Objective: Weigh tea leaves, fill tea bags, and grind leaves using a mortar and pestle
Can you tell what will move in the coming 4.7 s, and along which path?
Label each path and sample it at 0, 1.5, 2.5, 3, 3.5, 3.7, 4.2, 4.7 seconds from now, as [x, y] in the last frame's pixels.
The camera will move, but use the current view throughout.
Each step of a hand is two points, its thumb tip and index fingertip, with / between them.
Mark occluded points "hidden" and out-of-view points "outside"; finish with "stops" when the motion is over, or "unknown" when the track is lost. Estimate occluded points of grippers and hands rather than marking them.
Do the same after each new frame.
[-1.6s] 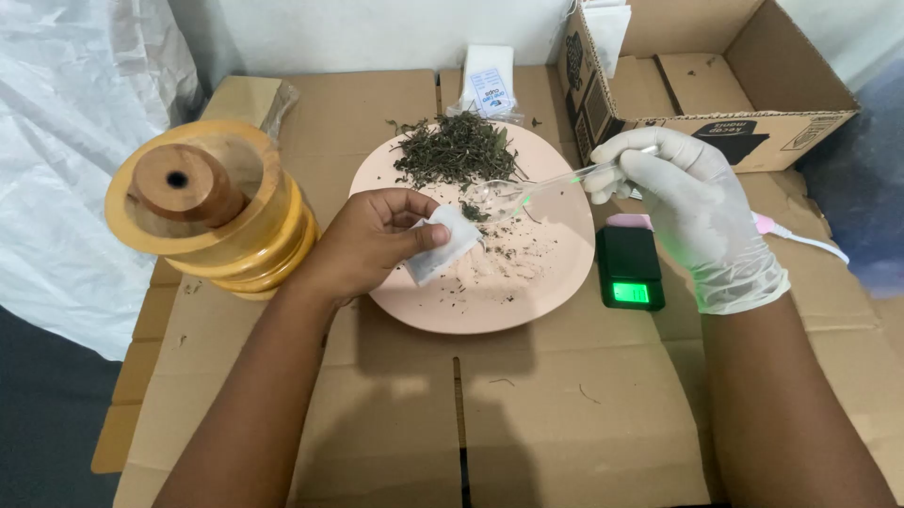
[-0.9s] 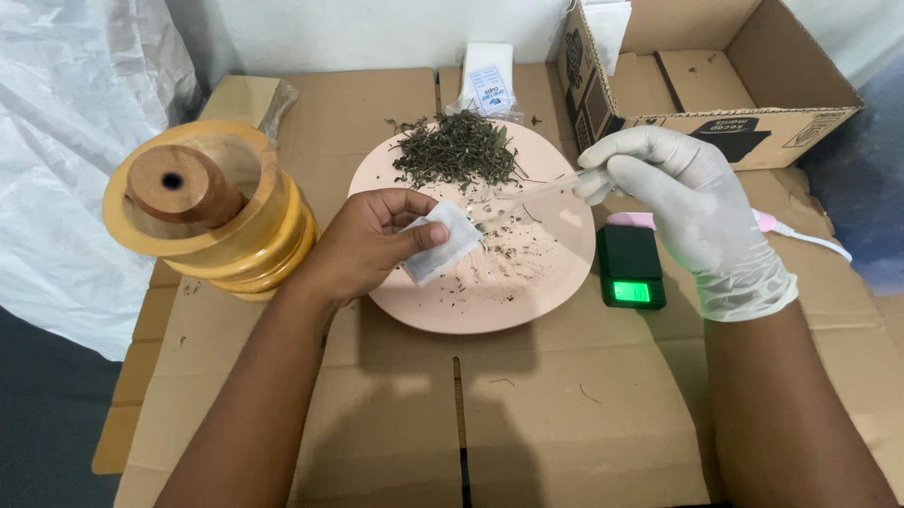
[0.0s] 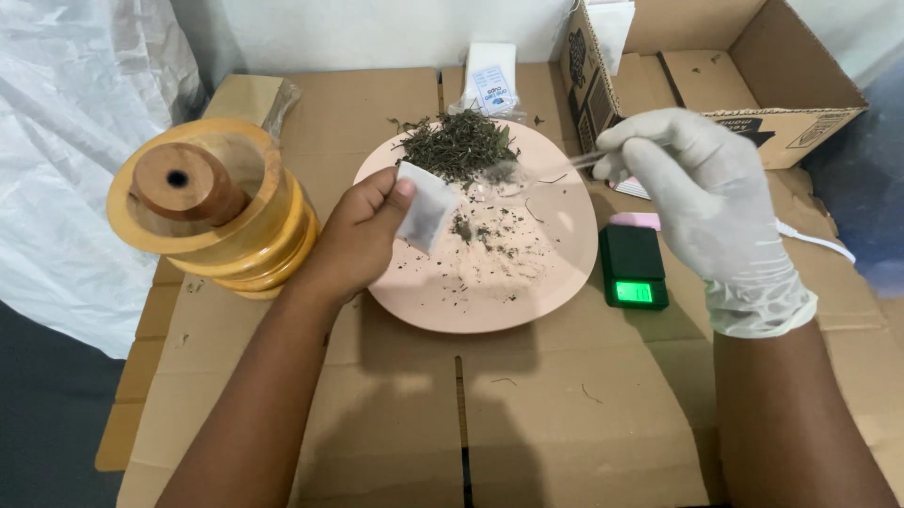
white paper tea bag: [427, 207] [389, 195] [404, 204] [404, 205] [407, 206] [416, 213] [444, 212] [422, 203]
clear plastic spoon: [551, 167] [528, 184] [520, 208] [528, 197] [501, 202] [524, 190] [525, 202] [535, 199]
left hand: [410, 180]/[398, 215] [407, 198]/[402, 192] [425, 212]/[429, 186] [426, 213]/[428, 189] [431, 213]/[428, 191] [433, 223]/[427, 200] [454, 232]/[446, 203] [476, 231]/[421, 182]
right hand: [629, 147]/[603, 143] [569, 177]/[547, 172] [554, 195]/[533, 190] [578, 179]/[559, 173] [544, 192]/[524, 184] [568, 175]/[550, 170] [570, 182]/[551, 183] [600, 168]/[577, 164]

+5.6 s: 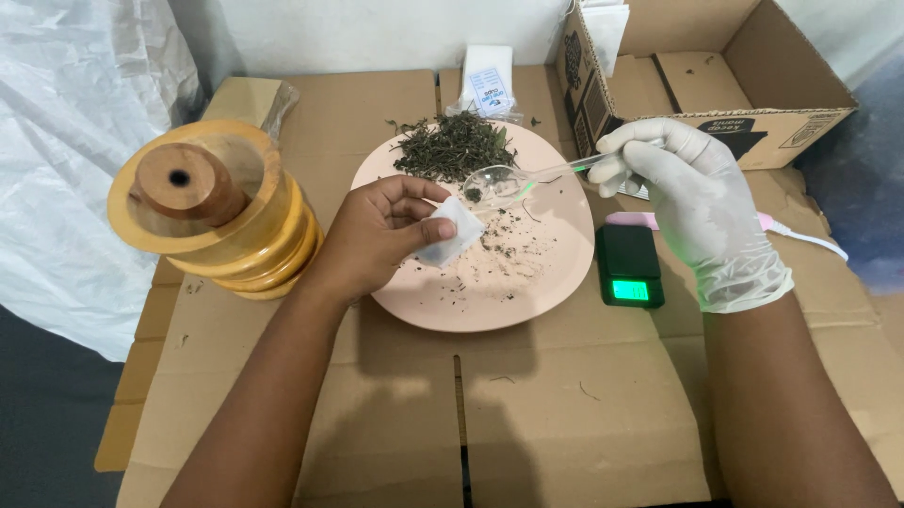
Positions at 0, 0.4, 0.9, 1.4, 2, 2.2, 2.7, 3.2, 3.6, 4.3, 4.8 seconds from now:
white paper tea bag: [451, 233] [450, 229] [435, 208] [398, 206] [388, 187] [382, 183] [390, 190] [422, 214] [440, 227] stops
clear plastic spoon: [551, 172] [542, 185] [544, 158] [528, 198] [515, 199] [513, 210] [530, 184] [537, 182] [533, 194] [521, 198] [527, 201]
left hand: [452, 228]/[445, 201] [452, 224]/[449, 204] [416, 185]/[427, 190] [382, 175]/[403, 186] [426, 194]/[397, 164] [401, 201]/[398, 170] [406, 206]/[403, 173] [433, 225]/[430, 191] [432, 249]/[447, 192] [428, 244]/[439, 160] [429, 248]/[433, 156]
right hand: [629, 151]/[606, 147] [616, 163]/[587, 161] [628, 146]/[604, 136] [564, 179]/[543, 175] [558, 185]/[540, 180] [541, 198]/[523, 193] [569, 173]/[550, 166] [581, 167]/[564, 162] [579, 175]/[563, 176] [569, 183]/[550, 182] [569, 184]/[552, 182]

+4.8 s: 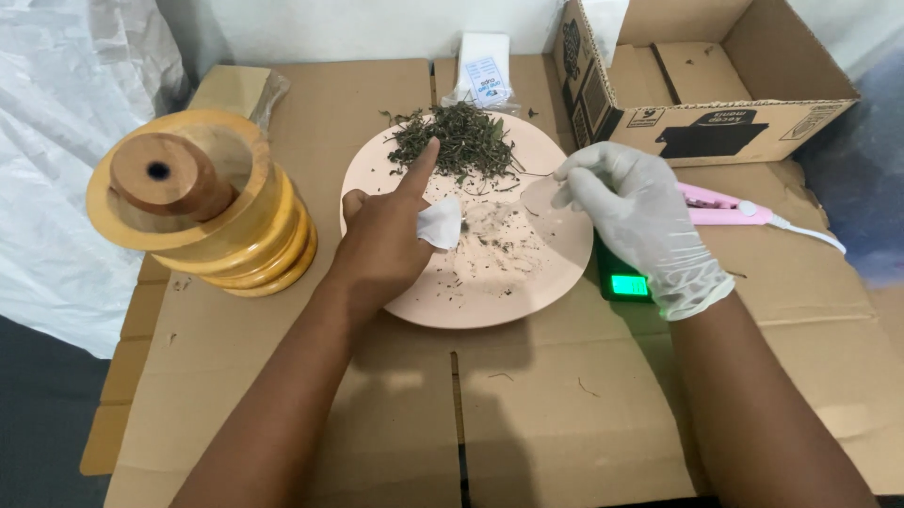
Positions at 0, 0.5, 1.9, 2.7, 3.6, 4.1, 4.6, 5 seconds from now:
white paper tea bag: [439, 223] [426, 212] [442, 204] [439, 195] [471, 195] [491, 197] [487, 191] [475, 212]
clear plastic spoon: [525, 193] [525, 192] [527, 172] [504, 198] stops
left hand: [425, 242]/[429, 147] [417, 234]/[414, 138] [472, 228]/[448, 154] [420, 177]/[406, 144] [484, 232]/[438, 148] [468, 206]/[475, 192] [450, 206]/[475, 206] [449, 202]/[430, 168]
right hand: [569, 176]/[551, 174] [580, 168]/[561, 168] [580, 161]/[556, 156] [518, 198]/[515, 171] [485, 203]/[499, 160] [499, 203]/[494, 187] [523, 193]/[500, 175] [496, 213]/[483, 196]

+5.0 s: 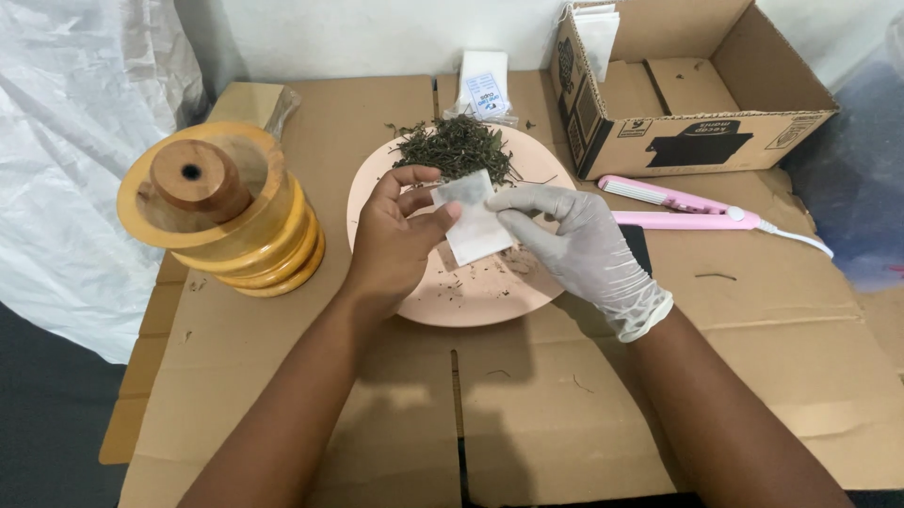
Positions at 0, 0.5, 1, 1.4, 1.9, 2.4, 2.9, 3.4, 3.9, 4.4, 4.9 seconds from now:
white paper tea bag: [473, 217] [473, 213] [486, 203] [526, 187] [638, 235] [647, 247] [629, 240] [642, 244] stops
left hand: [448, 208]/[431, 176] [448, 205]/[436, 173] [469, 215]/[468, 190] [519, 240]/[505, 172] [593, 263]/[607, 213] [609, 265]/[629, 245] [595, 269]/[599, 250] [588, 254]/[599, 241] [594, 248]/[599, 233] [588, 252]/[604, 238] [603, 278]/[612, 243]
right hand: [492, 218]/[480, 202] [499, 217]/[484, 183] [517, 207]/[497, 182] [548, 195]/[532, 163] [646, 220]/[622, 195] [652, 232]/[626, 231] [648, 245]/[626, 246] [635, 281]/[641, 192] [630, 281]/[636, 189] [637, 252]/[634, 190] [653, 240]/[635, 218]

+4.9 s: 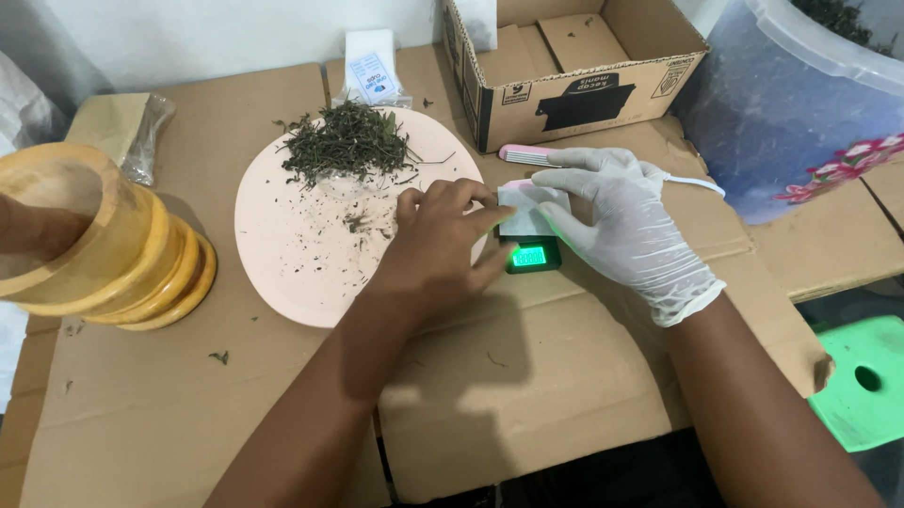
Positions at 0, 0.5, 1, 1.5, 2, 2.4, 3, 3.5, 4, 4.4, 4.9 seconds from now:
left hand: [508, 251]/[516, 213] [518, 273]/[517, 217] [516, 278]/[515, 215] [516, 277]/[513, 215] [515, 277]/[515, 215] [513, 248]/[514, 213] [491, 238]/[509, 212] [487, 243]/[501, 226] [492, 249]/[511, 228] [489, 247]/[507, 225] [487, 245]/[505, 223]
right hand: [544, 206]/[526, 185] [523, 219]/[502, 193] [530, 258]/[517, 193] [536, 242]/[520, 195] [536, 246]/[518, 192] [539, 222]/[517, 192] [556, 201]/[511, 192] [556, 212]/[523, 201] [547, 210]/[522, 198] [544, 213]/[526, 189] [547, 201]/[523, 183]

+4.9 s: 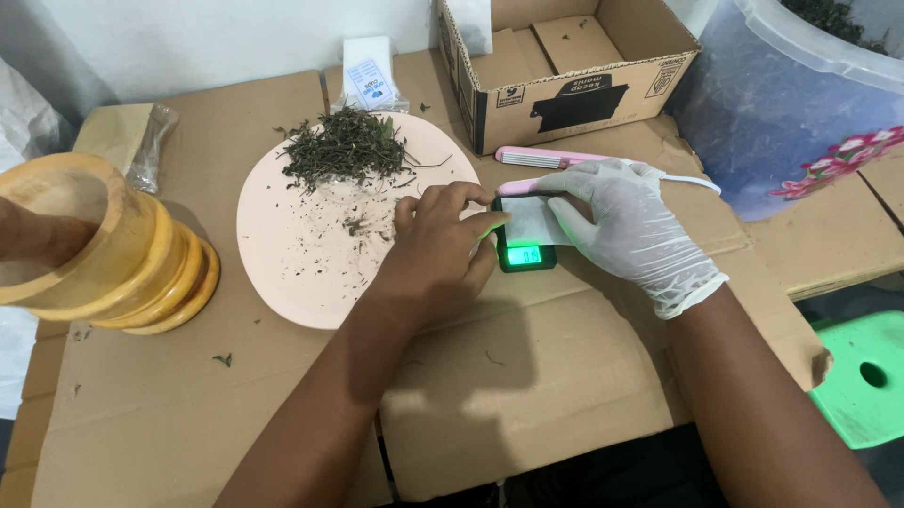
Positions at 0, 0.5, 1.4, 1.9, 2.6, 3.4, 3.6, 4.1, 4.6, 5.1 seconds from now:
white paper tea bag: [533, 222] [533, 222] [533, 222] [533, 222] [543, 198] [495, 157] [502, 143] [481, 158] [488, 90] outside
left hand: [484, 245]/[502, 224] [482, 245]/[502, 224] [484, 242]/[502, 220] [484, 243]/[504, 220] [492, 243]/[504, 193] [472, 173]/[443, 126] [494, 180]/[470, 173] [466, 142]/[473, 122] [466, 75]/[468, 60] outside
right hand: [541, 200]/[518, 183] [543, 202]/[518, 185] [543, 206]/[523, 185] [542, 209]/[519, 188] [545, 175]/[536, 161] [493, 152]/[479, 139] [518, 139]/[512, 135] [485, 152]/[471, 124] [482, 76]/[476, 77] outside

